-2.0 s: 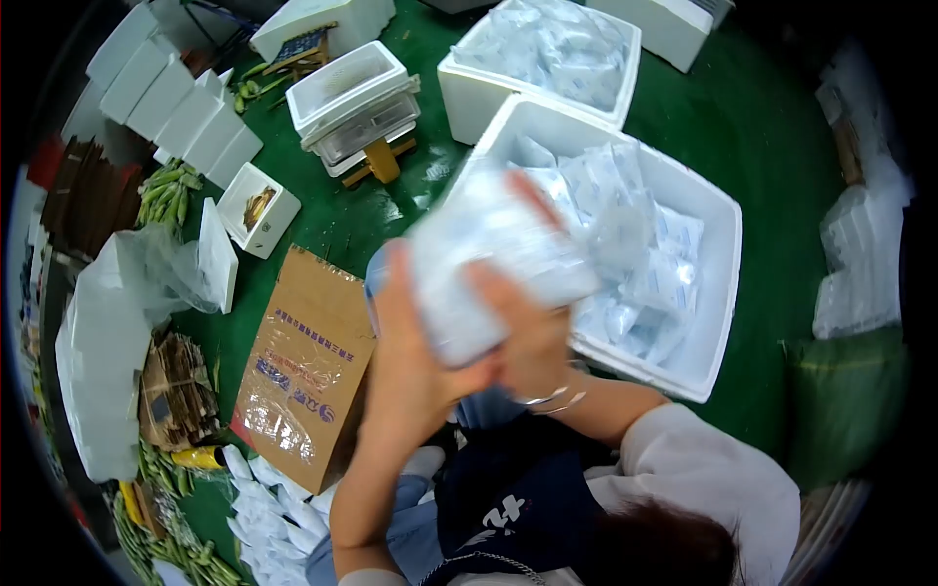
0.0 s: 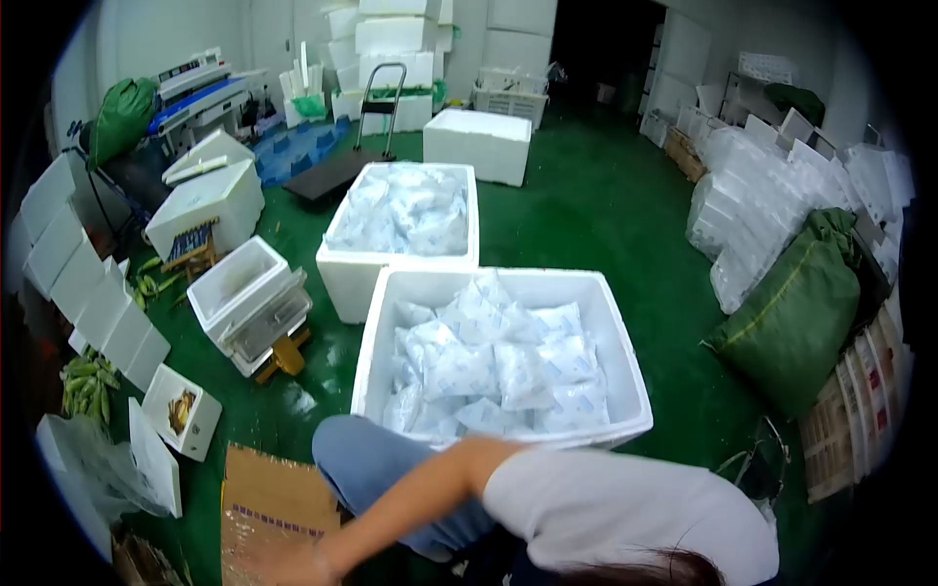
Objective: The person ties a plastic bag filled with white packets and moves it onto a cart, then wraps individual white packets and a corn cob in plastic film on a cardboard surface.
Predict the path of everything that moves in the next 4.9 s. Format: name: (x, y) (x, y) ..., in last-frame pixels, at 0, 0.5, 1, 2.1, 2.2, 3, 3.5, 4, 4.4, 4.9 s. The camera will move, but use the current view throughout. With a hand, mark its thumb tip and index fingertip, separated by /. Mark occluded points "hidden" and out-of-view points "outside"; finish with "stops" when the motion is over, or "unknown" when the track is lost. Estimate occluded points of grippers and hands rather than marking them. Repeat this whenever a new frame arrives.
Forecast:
white packet: hidden hidden (241, 542) (249, 578) (246, 572) outside (277, 577) outside outside outside

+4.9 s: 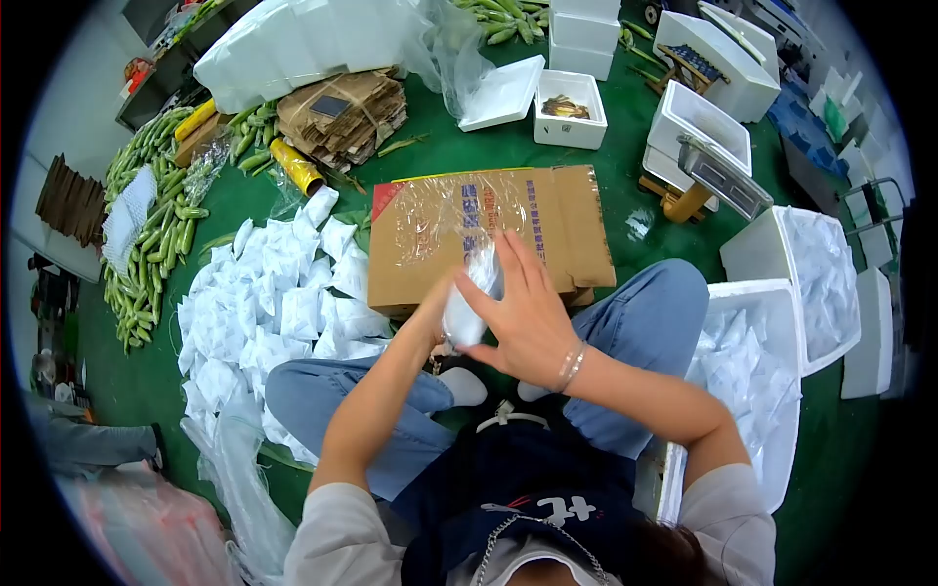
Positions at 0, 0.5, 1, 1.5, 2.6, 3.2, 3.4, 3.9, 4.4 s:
white packet: (471, 300) (670, 350) hidden hidden hidden hidden hidden hidden hidden
white packet: hidden hidden (350, 273) (315, 226) (449, 207) (462, 219) (448, 269) (481, 248) (453, 292)
left hand: (464, 252)/(501, 264) (652, 361)/(668, 317) (346, 267)/(324, 261) (309, 220)/(296, 224) (438, 226)/(450, 189) (437, 234)/(446, 205) (447, 261)/(451, 258) (477, 259)/(459, 224) (469, 249)/(477, 269)
right hand: (473, 344)/(466, 278) (695, 292)/(707, 256) (802, 323)/(811, 315) (423, 244)/(424, 186) (455, 221)/(454, 188) (479, 169)/(479, 170) (476, 280)/(468, 235) (477, 250)/(478, 252) (450, 227)/(437, 234)

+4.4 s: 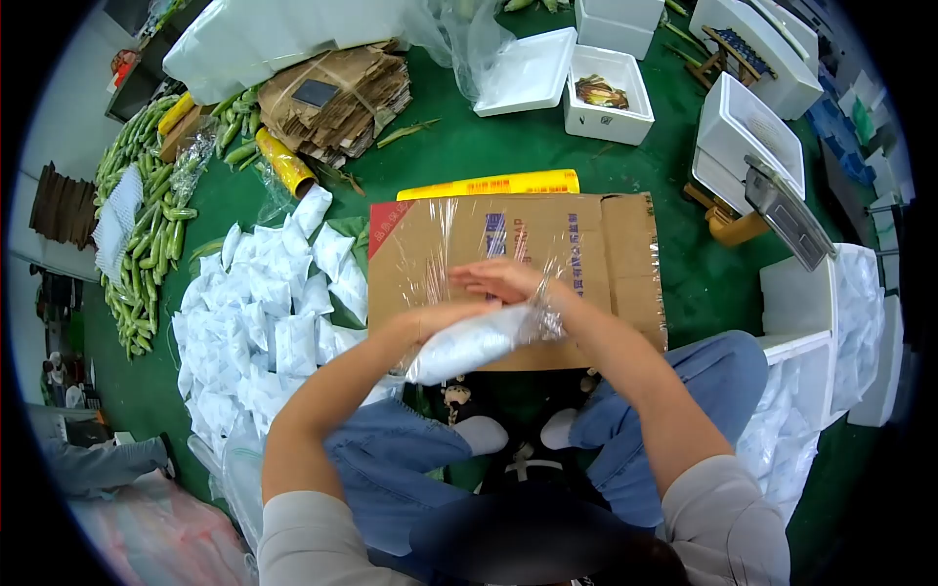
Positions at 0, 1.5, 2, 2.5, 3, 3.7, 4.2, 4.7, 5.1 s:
white packet: (472, 344) (456, 488) (452, 421) (538, 429) (668, 430) (799, 373) stops
left hand: (495, 304)/(502, 319) (462, 479)/(495, 510) (396, 433)/(433, 410) (546, 435)/(559, 449) (719, 514)/(748, 482) (710, 438)/(725, 422) (480, 392)/(482, 388) (459, 409)/(459, 406) (477, 409)/(478, 407)
right hand: (469, 268)/(451, 273) (462, 456)/(448, 438) (475, 458)/(493, 401) (568, 467)/(601, 436) (755, 451)/(741, 438) (819, 418)/(816, 418) (773, 504)/(791, 500) (755, 521)/(769, 526) (771, 517)/(776, 522)

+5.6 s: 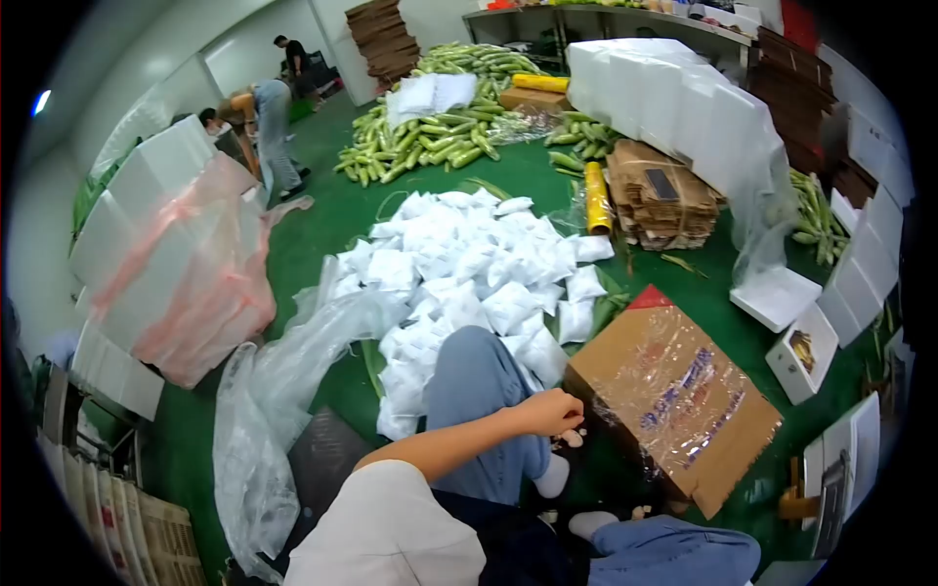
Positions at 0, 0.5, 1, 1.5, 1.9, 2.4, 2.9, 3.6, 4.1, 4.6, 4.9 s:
white packet: hidden hidden (504, 385) (509, 393) (667, 348) (655, 383) (651, 402) (677, 419) (637, 428) (671, 406) (646, 441)

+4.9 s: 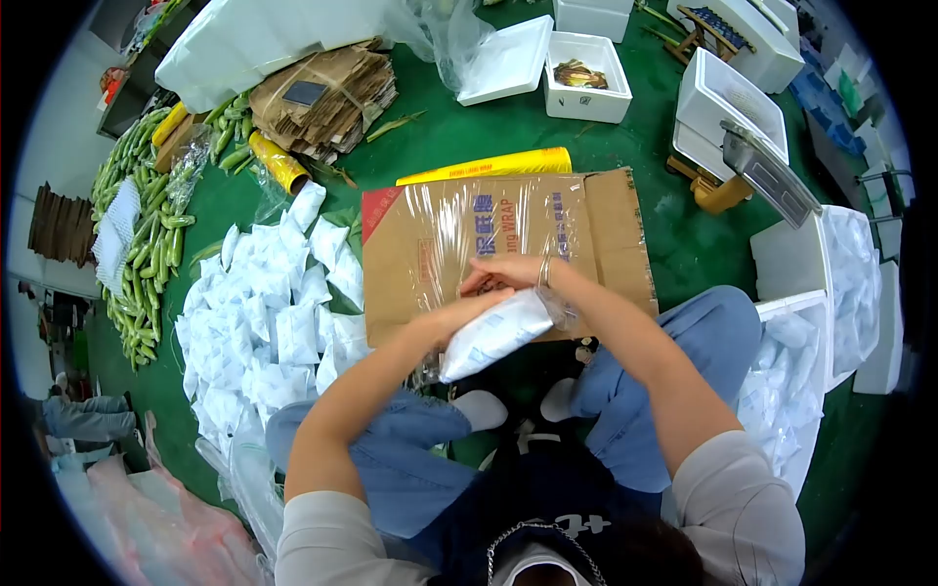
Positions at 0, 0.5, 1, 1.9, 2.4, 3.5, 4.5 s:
white packet: (495, 334) (505, 505) (526, 415) (519, 475) hidden hidden hidden
white packet: hidden hidden hidden hidden hidden (319, 284) (446, 285)
left hand: (511, 285)/(523, 303) (544, 499)/(527, 489) (471, 432)/(502, 401) (544, 444)/(544, 452) unknown
right hand: (470, 261)/(465, 288) (466, 313)/(461, 299) (576, 332)/(535, 339) (539, 511)/(521, 481) unknown

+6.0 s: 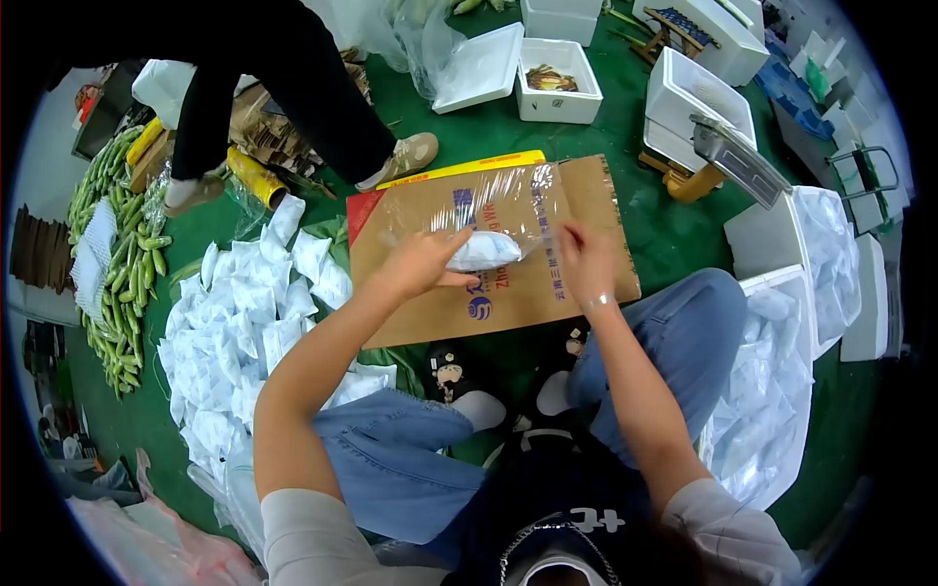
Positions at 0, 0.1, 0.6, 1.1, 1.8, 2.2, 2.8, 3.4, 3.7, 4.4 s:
white packet: (484, 251) (491, 251) (468, 325) (482, 256) (487, 444) (518, 330) (548, 431) hidden hidden hidden
white packet: hidden hidden hidden hidden hidden hidden hidden (260, 405) (260, 405) (359, 232)
left hand: (473, 282)/(472, 232) (482, 279)/(472, 237) (480, 290)/(469, 293) (486, 248)/(454, 236) (509, 415)/(513, 429) (524, 360)/(490, 330) (571, 380)/(581, 395) (512, 380)/(515, 365) (250, 390)/(231, 364) (358, 277)/(341, 219)
right hand: (559, 232)/(556, 229) (539, 203)/(535, 196) (517, 344)/(497, 288) (460, 223)/(460, 240) (472, 326)/(476, 318) (535, 275)/(538, 256) (563, 408)/(571, 399) (816, 343)/(810, 343) (776, 248)/(776, 245) (469, 282)/(447, 198)

